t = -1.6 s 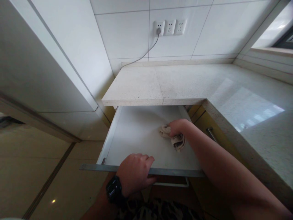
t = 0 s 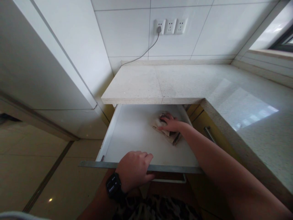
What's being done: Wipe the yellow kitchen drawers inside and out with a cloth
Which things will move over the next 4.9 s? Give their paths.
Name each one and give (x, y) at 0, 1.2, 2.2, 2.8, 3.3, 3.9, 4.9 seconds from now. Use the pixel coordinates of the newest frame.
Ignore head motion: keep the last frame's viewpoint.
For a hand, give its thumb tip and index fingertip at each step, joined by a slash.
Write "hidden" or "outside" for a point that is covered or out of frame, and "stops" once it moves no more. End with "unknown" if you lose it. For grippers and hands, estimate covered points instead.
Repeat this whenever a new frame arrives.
beige patterned cloth: (168, 127) (175, 150) (172, 138) (165, 136) (156, 146) (151, 134) (175, 149)
left hand: (154, 174)/(151, 162) (155, 174)/(151, 163) (155, 175)/(150, 163) (155, 176)/(154, 162) (157, 156)/(154, 142) (156, 141)/(153, 124) (173, 154)/(184, 149)
right hand: (159, 129)/(161, 119) (179, 152)/(162, 139) (167, 143)/(162, 126) (157, 125)/(165, 121) (167, 140)/(164, 134) (180, 142)/(175, 137) (186, 129)/(182, 127)

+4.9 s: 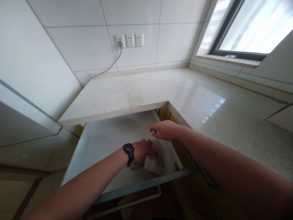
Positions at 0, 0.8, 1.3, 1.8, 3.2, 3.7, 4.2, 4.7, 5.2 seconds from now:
beige patterned cloth: (150, 156) (149, 151) (124, 131) (125, 134) (143, 130) (100, 130) (142, 143) (114, 131) (124, 133)
left hand: (148, 163)/(158, 154) (149, 160)/(156, 147) (130, 133)/(129, 124) (130, 136)/(130, 126) (152, 133)/(150, 125) (107, 129)/(100, 128) (141, 151)/(148, 138) (116, 134)/(118, 125) (126, 139)/(128, 127)
right hand: (154, 135)/(152, 133) (154, 136)/(152, 133) (155, 134)/(153, 131) (155, 135)/(153, 133) (152, 129)/(153, 129) (153, 132)/(154, 132) (152, 133)/(154, 133) (153, 133)/(154, 133) (152, 136)/(154, 135)

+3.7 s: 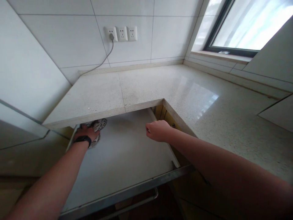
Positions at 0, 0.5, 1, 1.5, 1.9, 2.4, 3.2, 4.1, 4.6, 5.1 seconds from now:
beige patterned cloth: (93, 131) (137, 143) (107, 132) (118, 133) (146, 156) (104, 129) (140, 146) (106, 130) (142, 151) (129, 137)
left hand: (100, 130)/(92, 129) (136, 151)/(144, 138) (110, 135)/(112, 125) (120, 139)/(123, 127) (140, 164)/(153, 151) (107, 133)/(106, 123) (137, 154)/(147, 140) (109, 133)/(109, 124) (137, 159)/(149, 145) (130, 143)/(135, 131)
right hand: (148, 132)/(149, 131) (147, 133)/(149, 132) (148, 133)/(150, 133) (148, 136)/(149, 134) (147, 136)/(148, 135) (148, 138)/(149, 136) (147, 139)/(149, 137) stops

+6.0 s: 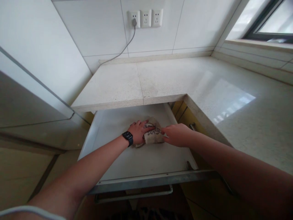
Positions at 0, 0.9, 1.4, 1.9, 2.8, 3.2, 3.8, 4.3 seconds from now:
beige patterned cloth: (148, 132) (112, 117) (130, 121) (121, 118) (140, 126) (134, 122) (155, 142) (154, 142)
left hand: (148, 139)/(154, 128) (118, 119)/(113, 112) (133, 127)/(133, 115) (125, 121)/(123, 112) (141, 133)/(144, 121) (137, 129)/(138, 116) (150, 150)/(161, 139) (151, 150)/(161, 139)
right hand: (164, 138)/(164, 135) (164, 140)/(162, 138) (165, 145)/(162, 142) (166, 148)/(162, 144) (167, 149)/(162, 145) (167, 149)/(162, 145) (167, 149)/(167, 149) (167, 149)/(166, 149)

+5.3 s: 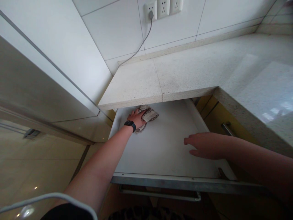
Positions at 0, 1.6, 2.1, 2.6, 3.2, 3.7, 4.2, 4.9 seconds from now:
beige patterned cloth: (144, 117) (135, 116) hidden hidden (139, 160) (173, 154) (178, 149) (178, 139)
left hand: (146, 122)/(146, 111) (138, 120)/(137, 111) unknown
right hand: (192, 152)/(187, 146) (192, 153)/(187, 147) (192, 152)/(186, 147) (192, 152)/(186, 146) (193, 150)/(189, 145) (186, 147)/(185, 143) (174, 151)/(174, 142) (185, 157)/(171, 139)

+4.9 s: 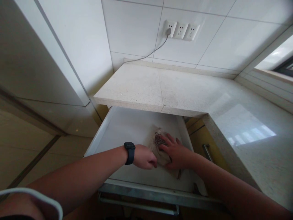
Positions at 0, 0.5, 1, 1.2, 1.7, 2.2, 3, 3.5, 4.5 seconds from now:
beige patterned cloth: (167, 151) (162, 155) (168, 154) (164, 168) (168, 169) (170, 168) (167, 168) (161, 169) (173, 150)
left hand: (152, 166)/(157, 169) (151, 155)/(153, 158) (149, 154)/(152, 158) (150, 152)/(152, 156) (148, 151)/(151, 154) (149, 150)/(151, 153) (149, 151)/(151, 154) stops
right hand: (169, 169)/(160, 149) (170, 166)/(154, 151) (174, 160)/(160, 148) (169, 176)/(154, 167) (174, 173)/(161, 168) (171, 170)/(168, 172) (169, 171)/(163, 171) (167, 174)/(156, 169) (173, 156)/(166, 144)

